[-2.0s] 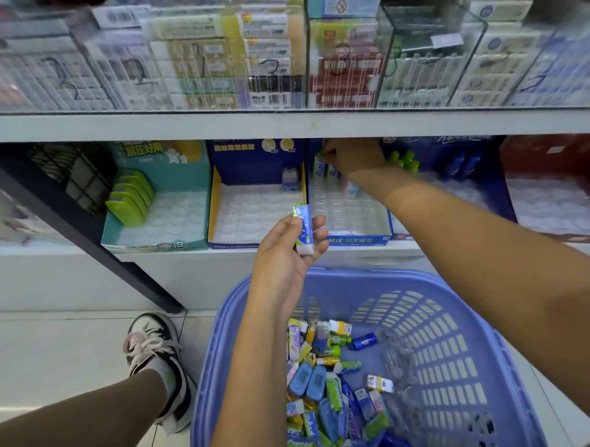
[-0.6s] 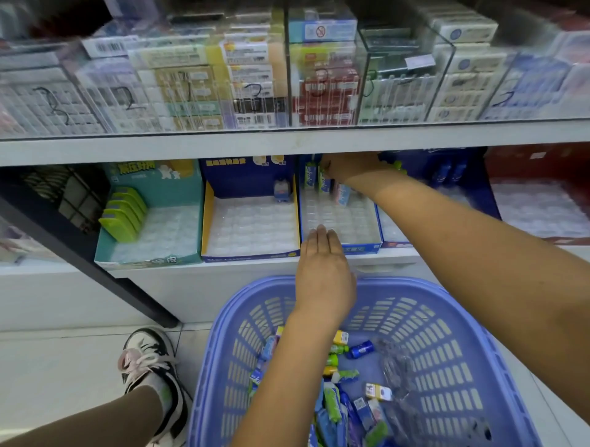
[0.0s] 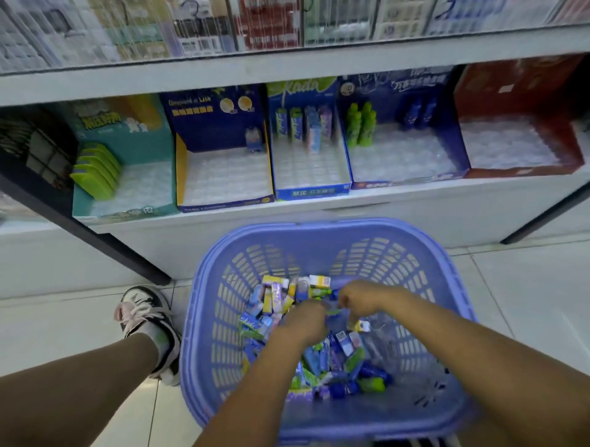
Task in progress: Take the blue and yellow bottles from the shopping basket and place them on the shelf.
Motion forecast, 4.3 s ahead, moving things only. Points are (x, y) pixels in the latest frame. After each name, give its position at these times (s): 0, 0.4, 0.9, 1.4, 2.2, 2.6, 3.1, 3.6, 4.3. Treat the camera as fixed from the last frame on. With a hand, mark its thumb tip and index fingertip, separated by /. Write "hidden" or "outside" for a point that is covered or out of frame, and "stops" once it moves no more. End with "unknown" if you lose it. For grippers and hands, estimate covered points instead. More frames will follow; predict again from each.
dark blue mini Pepsi bottle: (339, 288) (339, 288) (335, 289) (338, 286) (382, 169) (392, 155) (410, 110) (398, 114) (397, 115)
small blue bottle with clear cap: (302, 288) (302, 288) (321, 292) (305, 282) (347, 206) (350, 184) (356, 175) (357, 186) (335, 167)
left hand: (325, 324)/(325, 309) (323, 337)/(315, 321) (323, 300)/(321, 301) (325, 285)/(317, 292) (363, 180)/(378, 185) (383, 174)/(383, 168) (377, 153)/(379, 175) (348, 170)/(380, 170) (341, 170)/(332, 166)
right hand: (350, 322)/(347, 314) (349, 352)/(334, 327) (341, 289)/(333, 284) (335, 288)/(333, 283) (366, 153)/(380, 152) (396, 155)/(386, 141) (406, 108)/(414, 99) (396, 113)/(395, 98) (350, 174)/(335, 144)

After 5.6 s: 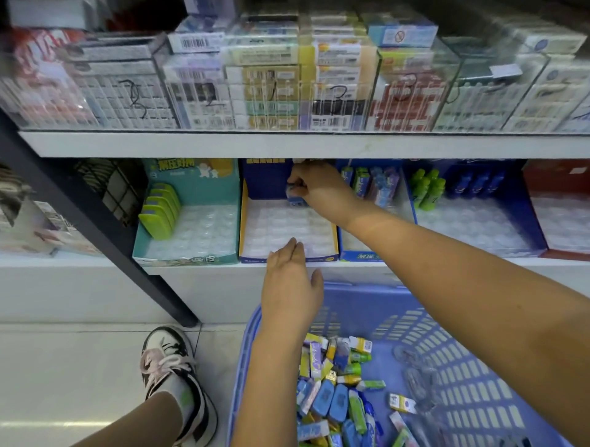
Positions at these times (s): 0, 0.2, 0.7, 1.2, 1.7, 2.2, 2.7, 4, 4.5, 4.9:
small yellow bottle with white top: (360, 345) (360, 345) (360, 345) (355, 344) (372, 345) (393, 300) (411, 197) (275, 194) stops
small yellow bottle with white top: hidden hidden hidden hidden hidden (345, 333) (335, 270) (258, 240) (271, 185) (259, 191)
left hand: (315, 261)/(295, 231) (314, 261)/(296, 232) (321, 290)/(322, 290) (341, 387)/(341, 355) (327, 353)/(333, 333) (344, 330)/(347, 330) (343, 263)/(350, 261) (245, 240)/(254, 235) (293, 248)/(282, 226) (294, 259)/(284, 233)
right hand: (297, 187)/(296, 183) (301, 185)/(305, 183) (326, 247)/(332, 246) (374, 359)/(354, 333) (374, 351)/(380, 351) (398, 307)/(373, 282) (418, 197)/(423, 177) (262, 193)/(261, 182) (273, 178)/(273, 172) (263, 185)/(267, 180)

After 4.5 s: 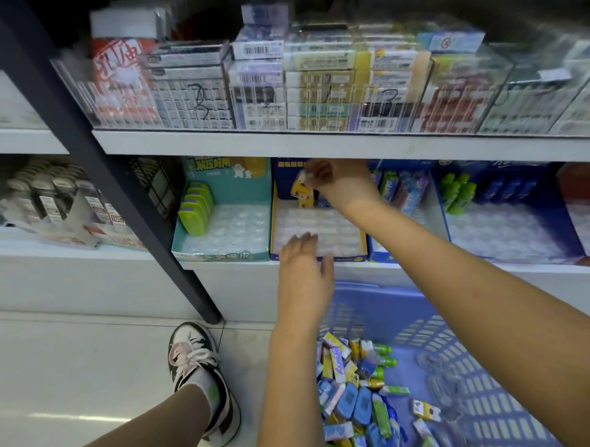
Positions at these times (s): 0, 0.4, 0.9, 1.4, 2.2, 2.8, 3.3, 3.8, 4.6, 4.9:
small yellow bottle with white top: (302, 186) (288, 192) stops
small blue bottle with clear cap: (370, 361) (370, 361) (370, 361) (370, 361) (398, 356) (417, 353) (388, 210) (348, 202) stops
green-blue Kada pack: hidden hidden hidden hidden hidden (378, 383) (327, 269) (317, 268) (370, 223) (386, 178)
left hand: (325, 247)/(313, 226) (325, 258)/(314, 233) (325, 258)/(314, 234) (318, 253)/(317, 238) (357, 373)/(352, 348) (395, 402)/(376, 377) (332, 249)/(347, 261) (310, 255)/(337, 249) (355, 234)/(371, 229) (362, 265)/(349, 241)
right hand: (306, 179)/(305, 173) (294, 187)/(297, 182) (289, 183)/(292, 179) (297, 188)/(292, 185) (368, 364)/(363, 356) (420, 357)/(412, 347) (393, 203)/(393, 189) (351, 191)/(348, 184) (389, 224)/(384, 211) (400, 167)/(402, 164)

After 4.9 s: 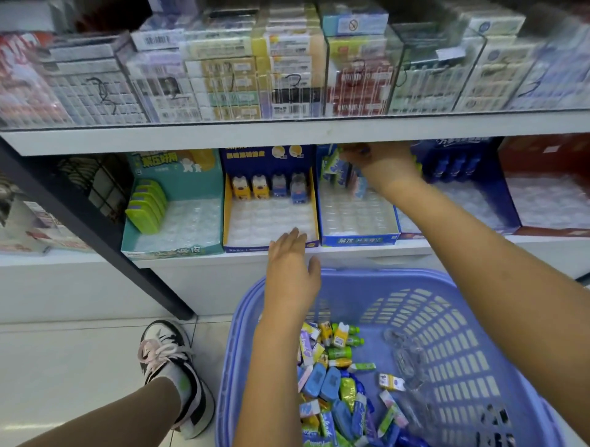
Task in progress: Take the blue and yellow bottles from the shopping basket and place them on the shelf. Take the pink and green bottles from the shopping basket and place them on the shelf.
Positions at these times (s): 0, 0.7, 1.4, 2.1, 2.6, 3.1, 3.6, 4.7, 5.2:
green-blue Kada pack: (334, 163) (328, 174) stops
small yellow bottle with white top: (391, 382) (391, 382) (385, 380) (397, 334) (403, 242) (275, 186) (259, 194) stops
blue-green Kada pack: hidden hidden hidden (365, 358) (370, 269) (247, 248) (237, 249) (342, 173) (344, 173)
left hand: (313, 250)/(302, 227) (314, 250)/(305, 226) (346, 394)/(349, 378) (356, 358)/(355, 352) (367, 271)/(373, 280) (241, 247)/(250, 252) (231, 253)/(240, 254) (325, 250)/(318, 227) (324, 250)/(319, 229)
right hand: (345, 151)/(348, 149) (334, 164)/(331, 164) (389, 381)/(389, 366) (398, 337)/(392, 328) (410, 246)/(401, 237) (279, 178)/(279, 168) (257, 185)/(255, 178) (343, 166)/(344, 163) (344, 161)/(345, 162)

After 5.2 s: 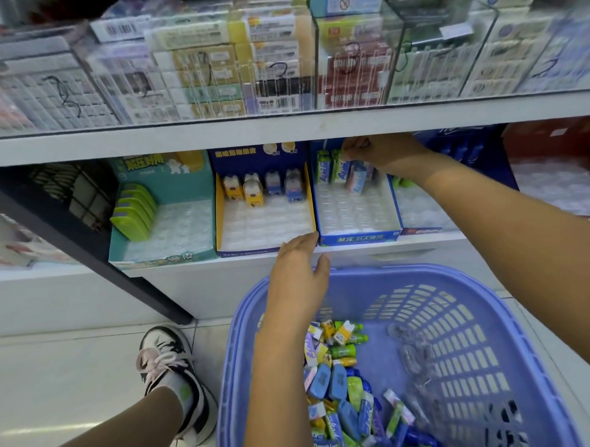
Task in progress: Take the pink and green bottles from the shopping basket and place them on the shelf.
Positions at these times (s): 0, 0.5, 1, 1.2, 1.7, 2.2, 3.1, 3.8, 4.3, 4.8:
pink-blue Kada pack: (399, 406) (399, 406) (399, 406) (399, 406) (389, 364) (358, 272) (360, 179) (358, 185) stops
blue-green Kada pack: hidden (374, 421) (374, 418) (375, 410) (377, 391) (361, 295) (323, 244) (332, 240) (348, 172) (324, 172)
left hand: (323, 250)/(317, 228) (323, 237)/(322, 219) (370, 398)/(372, 372) (369, 414)/(368, 393) (372, 379)/(370, 380) (344, 278)/(355, 268) (325, 248)/(324, 230) (334, 244)/(329, 229) (354, 237)/(340, 205) (367, 258)/(351, 216)
right hand: (340, 155)/(342, 156) (339, 168)/(341, 160) (411, 399)/(388, 380) (405, 402)/(392, 392) (388, 366)/(394, 362) (356, 269)/(350, 258) (365, 177)/(367, 166) (360, 179)/(359, 172) (354, 168)/(359, 156) (327, 167)/(324, 160)

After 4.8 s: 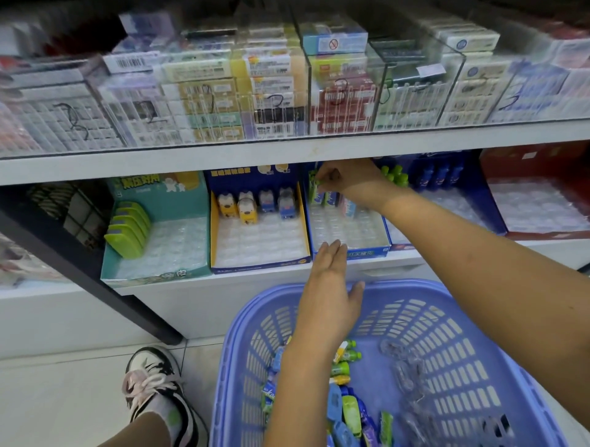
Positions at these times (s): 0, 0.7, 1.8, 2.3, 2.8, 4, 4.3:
green mini soda bottle: (348, 345) (348, 345) hidden (366, 362) (358, 285) (453, 194) (423, 171)
green mini soda bottle: (350, 356) (350, 356) hidden hidden (328, 301) (420, 250) (411, 241)
left hand: (359, 273)/(343, 233) (341, 276)/(347, 267) (349, 386)/(342, 386) (342, 343)/(337, 343) (328, 292)/(341, 295) (433, 225)/(438, 228) (421, 237)/(433, 231)
right hand: (318, 186)/(316, 179) (329, 213)/(332, 206) (356, 357)/(346, 339) (369, 375)/(375, 358) (338, 306)/(343, 289) (460, 181)/(462, 180) (418, 163)/(425, 169)

